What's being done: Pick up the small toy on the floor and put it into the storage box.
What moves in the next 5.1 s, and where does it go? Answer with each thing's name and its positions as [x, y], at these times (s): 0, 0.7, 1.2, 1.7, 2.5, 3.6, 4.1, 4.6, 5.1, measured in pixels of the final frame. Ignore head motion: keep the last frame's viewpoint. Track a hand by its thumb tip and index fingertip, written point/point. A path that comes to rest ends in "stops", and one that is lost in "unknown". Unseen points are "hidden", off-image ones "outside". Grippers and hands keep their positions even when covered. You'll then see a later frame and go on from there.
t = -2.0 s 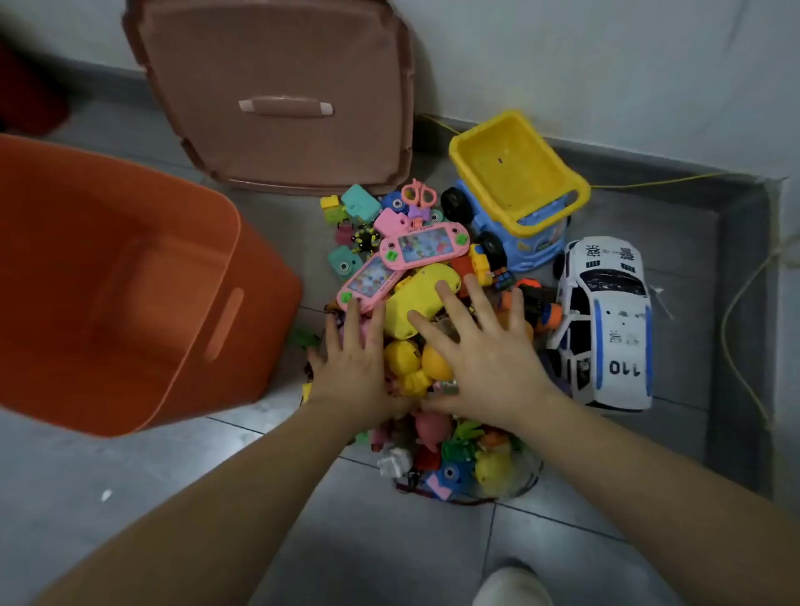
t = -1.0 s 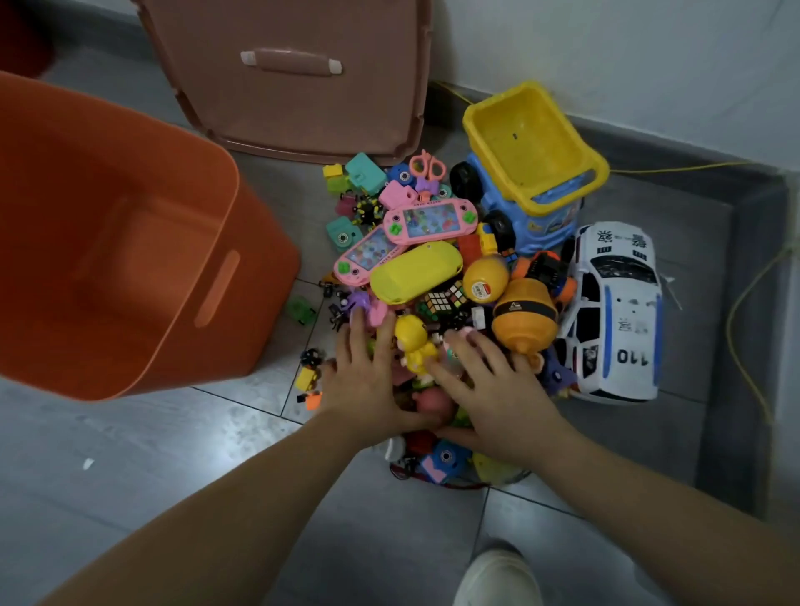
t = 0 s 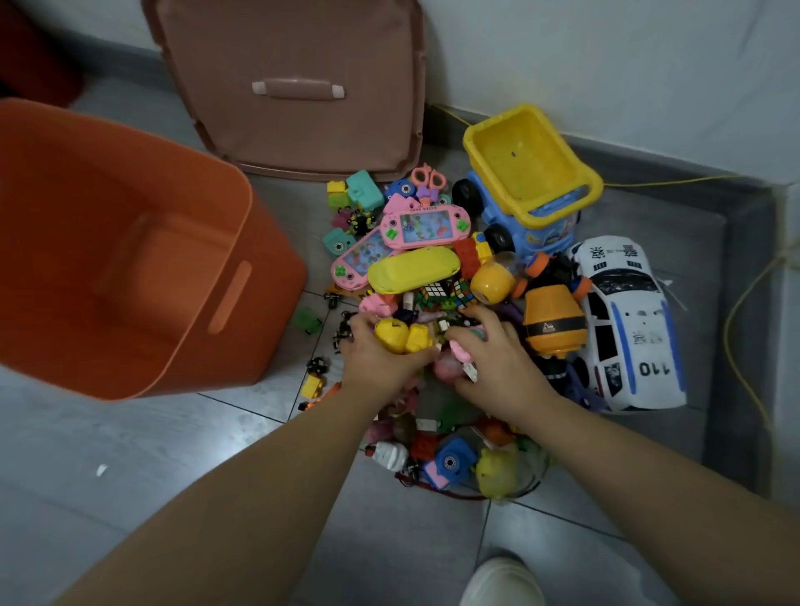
yellow toy figure: [402, 336] [377, 307] [260, 186] [116, 235] [152, 264] stops
pink toy camera: [461, 356] [482, 299] [399, 166] [196, 219] [169, 326] stops
pink handheld water game: [364, 256] [364, 256] [364, 256] [364, 256] [364, 256] [364, 256] [379, 259] [350, 205] [199, 156]
pink handheld water game: [425, 226] [425, 226] [425, 226] [425, 226] hidden [413, 230] [417, 243] [423, 212] [325, 157]
left hand: [442, 349]/[384, 321] [418, 325]/[348, 289] [276, 174]/[172, 148] [79, 230]/outside [213, 215]/[173, 130] [384, 241]/[365, 224] [377, 269]/[380, 251] [325, 232]/[337, 194] [193, 199]/[144, 136]
right hand: [459, 379]/[449, 337] [469, 324]/[455, 282] [340, 181]/[295, 87] [85, 240]/[27, 173] [275, 272]/[250, 133] [445, 240]/[415, 191] [423, 259]/[438, 213] [414, 234]/[439, 174] [294, 199]/[285, 77]

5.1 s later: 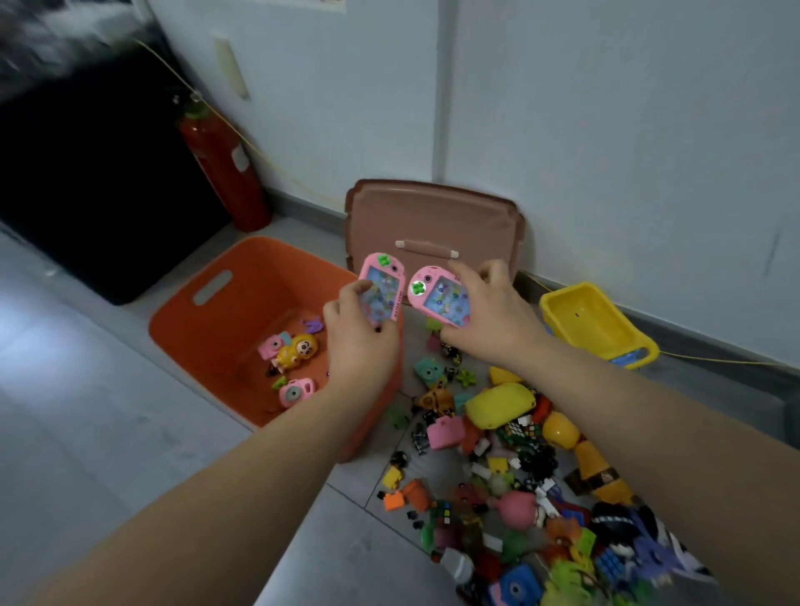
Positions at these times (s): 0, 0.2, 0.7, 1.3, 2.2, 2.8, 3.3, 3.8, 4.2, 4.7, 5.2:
pink handheld water game: [380, 290] [329, 307] [316, 341] [302, 377] stops
pink handheld water game: [444, 297] [386, 301] [345, 358] stops
bunch of toys with blue camera and yellow ball: [534, 586] [534, 586] [534, 586] [534, 586] [534, 586] [511, 512] [502, 471] [488, 350] [384, 275] [289, 298] [312, 351]
left hand: [383, 318]/[368, 280] [326, 333]/[314, 300] [314, 345]/[292, 318] [462, 393]/[466, 352] outside/[480, 485] [487, 522]/[478, 464] [491, 494]/[474, 452] [485, 390]/[463, 352] [381, 311]/[359, 282] [285, 317]/[263, 308] [270, 318]/[269, 301]
right hand: [441, 328]/[451, 259] [382, 332]/[383, 260] [331, 338]/[337, 280] [499, 390]/[519, 336] outside/[532, 538] [534, 540]/[528, 490] [533, 491]/[522, 447] [508, 371]/[506, 328] [400, 293]/[395, 248] [280, 315]/[283, 274] [265, 334]/[275, 259]

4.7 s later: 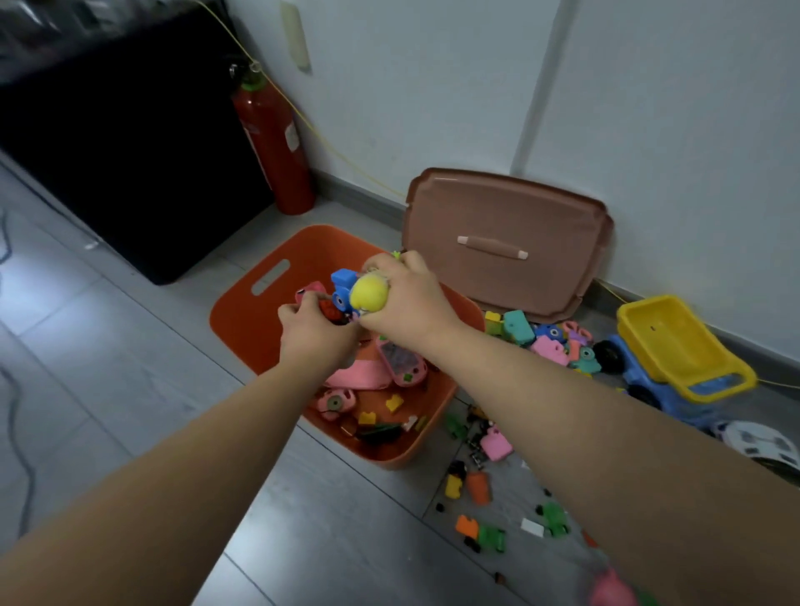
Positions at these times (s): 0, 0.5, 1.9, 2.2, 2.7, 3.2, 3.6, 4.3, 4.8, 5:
bunch of toys with blue camera and yellow ball: [351, 294] [364, 348] stops
handful of toys with beige figure: hidden hidden hidden hidden hidden hidden [530, 438] [517, 427] [547, 355] [513, 306]
handful of toys with red block: hidden hidden hidden hidden [608, 436] [608, 436] [589, 432] [606, 444] [618, 360] [587, 322]
left hand: [360, 317]/[335, 306] [340, 316]/[337, 297] [590, 437]/[557, 379] [586, 469]/[522, 389] [598, 502]/[564, 407] [569, 473]/[562, 412] [556, 463]/[549, 408] [539, 445]/[522, 421] [557, 377]/[543, 343] [523, 327]/[507, 297]
right hand: [360, 317]/[363, 272] [340, 336]/[352, 254] [626, 459]/[650, 398] [622, 476]/[639, 408] [603, 493]/[606, 403] [601, 496]/[606, 411] [574, 491]/[576, 399] [597, 466]/[597, 435] [587, 377]/[599, 350] [557, 342]/[570, 315]

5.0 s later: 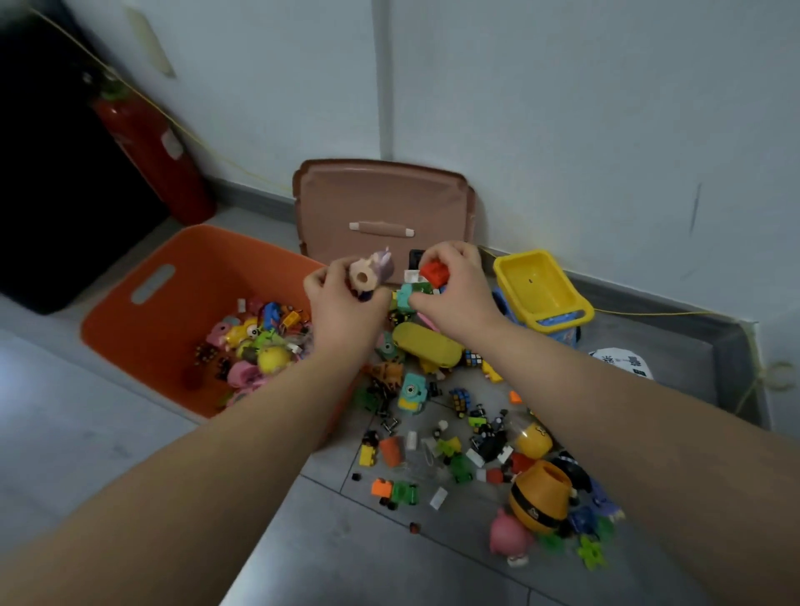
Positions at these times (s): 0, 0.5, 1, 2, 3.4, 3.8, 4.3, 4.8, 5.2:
handful of toys with beige figure: [369, 271] [281, 400] hidden hidden hidden hidden hidden hidden hidden
handful of toys with red block: [430, 275] [293, 303] hidden hidden hidden hidden hidden hidden hidden
yellow handheld game: [426, 344] hidden hidden [423, 344] [440, 334] [409, 284] [275, 296] [241, 340] [216, 372]
orange and black toy truck: hidden hidden hidden hidden [510, 358] [461, 295] [322, 288] [253, 361] [265, 398]
left hand: [381, 290]/[364, 264] [276, 315]/[258, 292] [317, 317]/[313, 275] [451, 390]/[451, 346] [452, 344]/[456, 314] [427, 291]/[423, 259] [263, 291]/[257, 259] [192, 316]/[183, 281] [276, 295]/[277, 260]
right hand: [415, 299]/[421, 273] [291, 316]/[279, 276] [342, 311]/[349, 255] [528, 404]/[524, 352] [532, 358]/[515, 330] [475, 304]/[463, 271] [318, 284]/[300, 243] [231, 334]/[221, 292] [324, 314]/[318, 269]

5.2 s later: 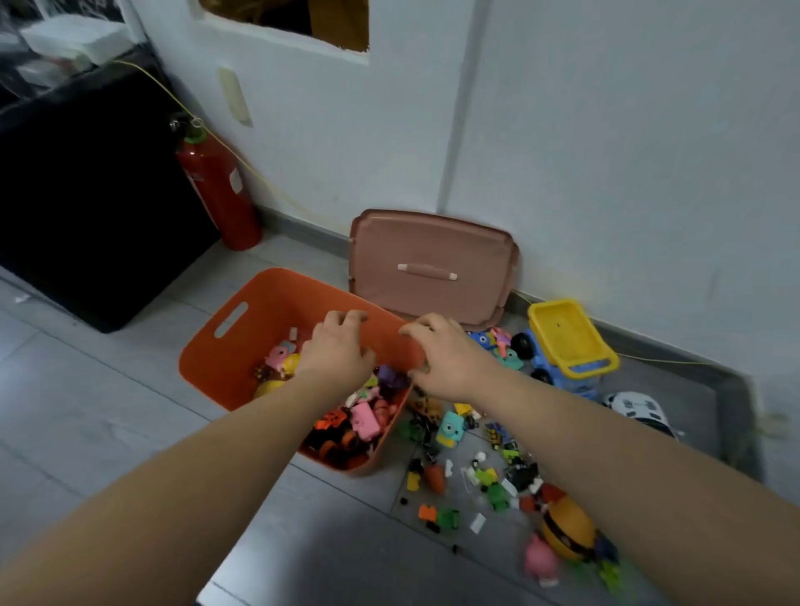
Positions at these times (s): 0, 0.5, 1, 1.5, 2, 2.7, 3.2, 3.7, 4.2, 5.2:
teal toy camera: [450, 429] [450, 429] [450, 429] [450, 429] [450, 429] [470, 426] [460, 411] [460, 367] [399, 320] hidden
yellow-orange egg capsule: [571, 477] [571, 477] [571, 477] [551, 440] [549, 443] [526, 434] [539, 423] [519, 366] [433, 310] [363, 356]
orange toy mixer drum: [568, 527] [568, 527] [569, 524] [533, 478] [532, 481] [511, 472] [510, 448] stops
left hand: [366, 347]/[362, 313] [479, 373]/[483, 338] [497, 449]/[491, 416] [530, 520]/[501, 451] [502, 502]/[462, 425] [472, 465]/[488, 422] [481, 441]/[485, 413] [492, 402]/[492, 374] [433, 345]/[432, 316] [361, 350]/[362, 342]
right hand: [410, 367]/[401, 325] [523, 412]/[514, 361] [575, 536]/[558, 454] [548, 508]/[545, 446] [545, 511]/[546, 428] [537, 470]/[514, 422] [546, 445]/[532, 407] [526, 387]/[516, 349] [443, 330]/[429, 285] [406, 349]/[395, 312]

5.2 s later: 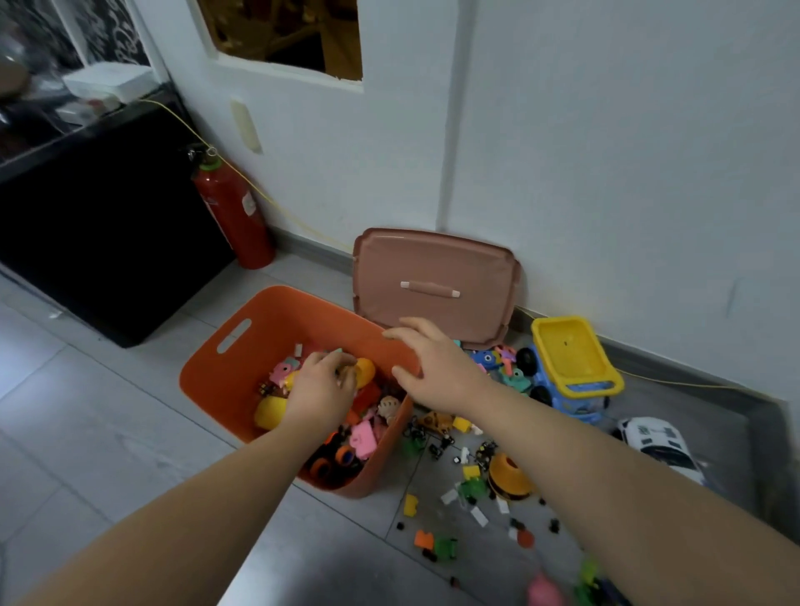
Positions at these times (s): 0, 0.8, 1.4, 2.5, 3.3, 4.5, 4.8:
orange toy mixer drum: [510, 476] [503, 476] [520, 430] [487, 432] [519, 412] [317, 317] [276, 308]
handful of small toys with orange piece: hidden hidden [453, 411] [460, 415] [482, 426] [275, 328] hidden
left hand: [351, 367]/[354, 359] [482, 428]/[476, 396] [483, 431]/[461, 394] [495, 449]/[468, 415] [488, 432]/[480, 425] [283, 334]/[270, 326] [252, 335]/[242, 318]
right hand: [392, 366]/[383, 329] [508, 510]/[494, 436] [512, 451]/[530, 411] [484, 429]/[492, 404] [511, 415]/[526, 392] [278, 339]/[304, 301] [238, 326]/[269, 279]

